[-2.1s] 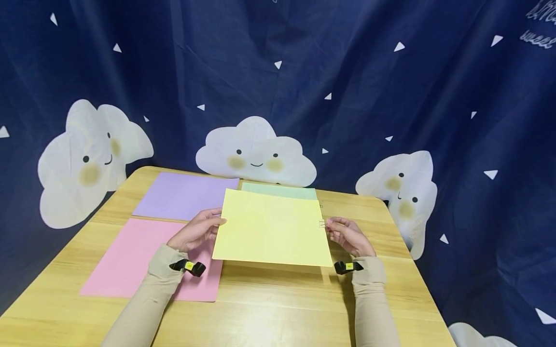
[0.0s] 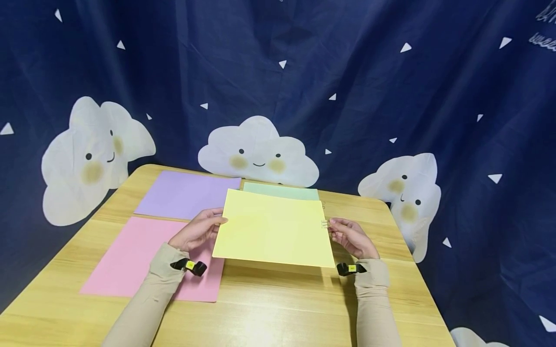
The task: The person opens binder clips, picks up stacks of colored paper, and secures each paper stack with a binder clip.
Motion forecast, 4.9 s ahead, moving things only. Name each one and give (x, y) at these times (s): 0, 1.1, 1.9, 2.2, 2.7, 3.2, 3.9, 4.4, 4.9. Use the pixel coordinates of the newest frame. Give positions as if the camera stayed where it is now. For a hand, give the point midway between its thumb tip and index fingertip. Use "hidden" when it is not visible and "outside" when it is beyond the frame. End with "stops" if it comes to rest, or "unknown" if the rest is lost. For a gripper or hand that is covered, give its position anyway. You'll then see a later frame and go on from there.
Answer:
yellow paper stack: (274, 227) (274, 226) (270, 221) (268, 220) (266, 218) (265, 218) (269, 218) (275, 223) (281, 236)
yellow binder clip: (325, 225) (326, 223) (321, 219) (319, 217) (315, 215) (314, 213) (319, 211) (324, 216) (332, 227)
left hand: (227, 216) (227, 215) (223, 212) (222, 212) (220, 210) (218, 209) (224, 215) (225, 229) (225, 243)
right hand: (328, 223) (329, 221) (327, 222) (321, 222) (315, 225) (315, 224) (319, 223) (324, 227) (330, 237)

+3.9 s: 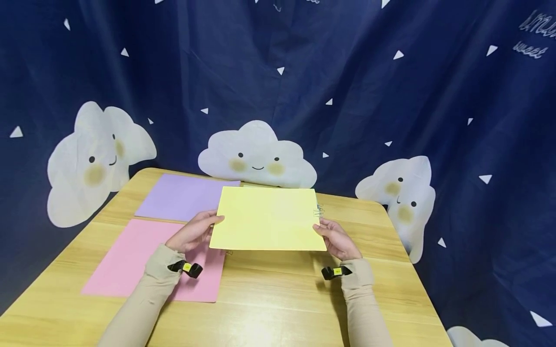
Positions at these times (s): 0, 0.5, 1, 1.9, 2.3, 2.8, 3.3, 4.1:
yellow paper stack: (268, 219) (273, 224) (280, 236) (283, 259) (281, 262) (280, 264) stops
yellow binder clip: (317, 212) (322, 217) (329, 228) (329, 248) (328, 253) (328, 256) stops
left hand: (224, 216) (224, 229) (225, 243) (225, 261) (225, 266) (224, 268) (224, 272) (225, 276)
right hand: (316, 224) (322, 228) (327, 238) (327, 258) (325, 268) (332, 273) (333, 275) (327, 275)

